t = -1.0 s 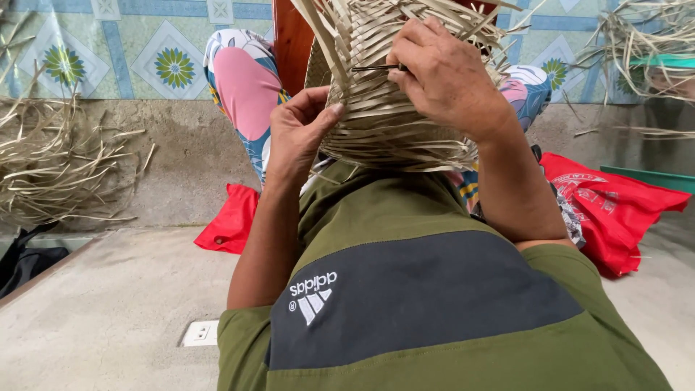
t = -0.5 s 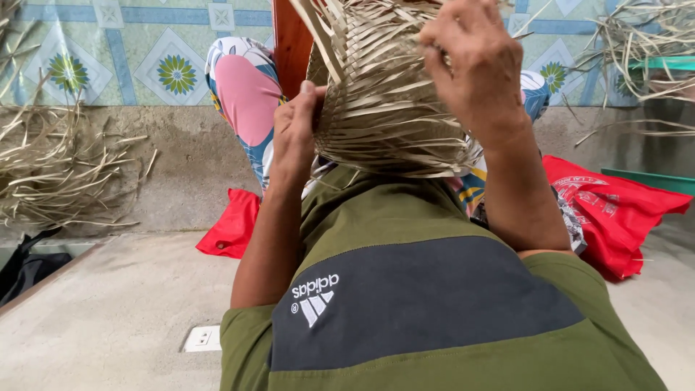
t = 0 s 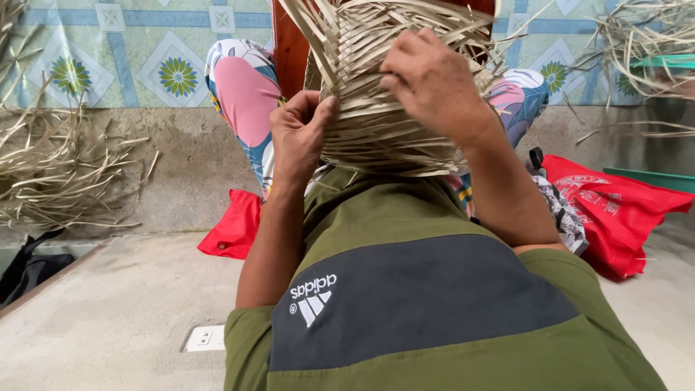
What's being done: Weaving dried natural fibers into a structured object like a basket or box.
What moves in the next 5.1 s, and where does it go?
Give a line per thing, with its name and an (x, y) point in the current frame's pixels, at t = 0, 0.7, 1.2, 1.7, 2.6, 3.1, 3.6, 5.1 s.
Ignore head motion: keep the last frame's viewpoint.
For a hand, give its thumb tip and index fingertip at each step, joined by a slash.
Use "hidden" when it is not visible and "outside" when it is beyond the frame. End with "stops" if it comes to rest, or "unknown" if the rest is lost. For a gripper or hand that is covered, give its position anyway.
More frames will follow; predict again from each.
partly woven straw basket: (397, 87) (400, 86) (401, 92) (404, 92) (415, 88) (408, 92) (405, 92) (409, 86)
left hand: (332, 102)/(335, 107) (354, 106)/(352, 111) (362, 109)/(355, 113) (358, 103)/(353, 98) (336, 92)/(349, 117) (339, 107)/(353, 98) (339, 106)/(351, 99) (268, 90)/(262, 81)
right hand: (385, 75)/(393, 75) (487, 22)/outside (354, 79)/(339, 60) unknown

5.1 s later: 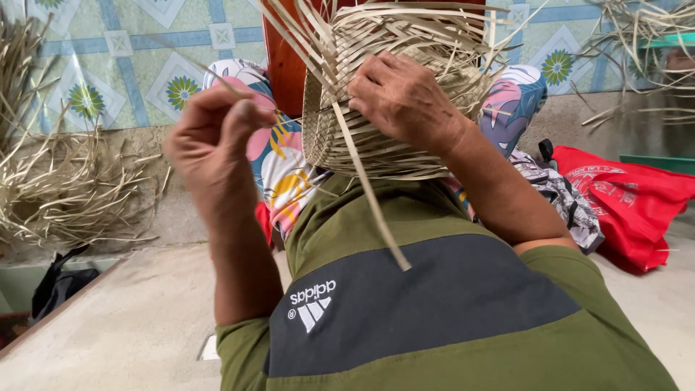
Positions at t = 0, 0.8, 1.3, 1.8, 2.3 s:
left hand: (253, 107)/(246, 99) (234, 105)/(218, 72) (296, 138)/(303, 135) (302, 125)/(303, 119) (302, 124)/(301, 115)
right hand: (355, 94)/(361, 95) (350, 99)/(313, 106) (347, 99)/(321, 110) stops

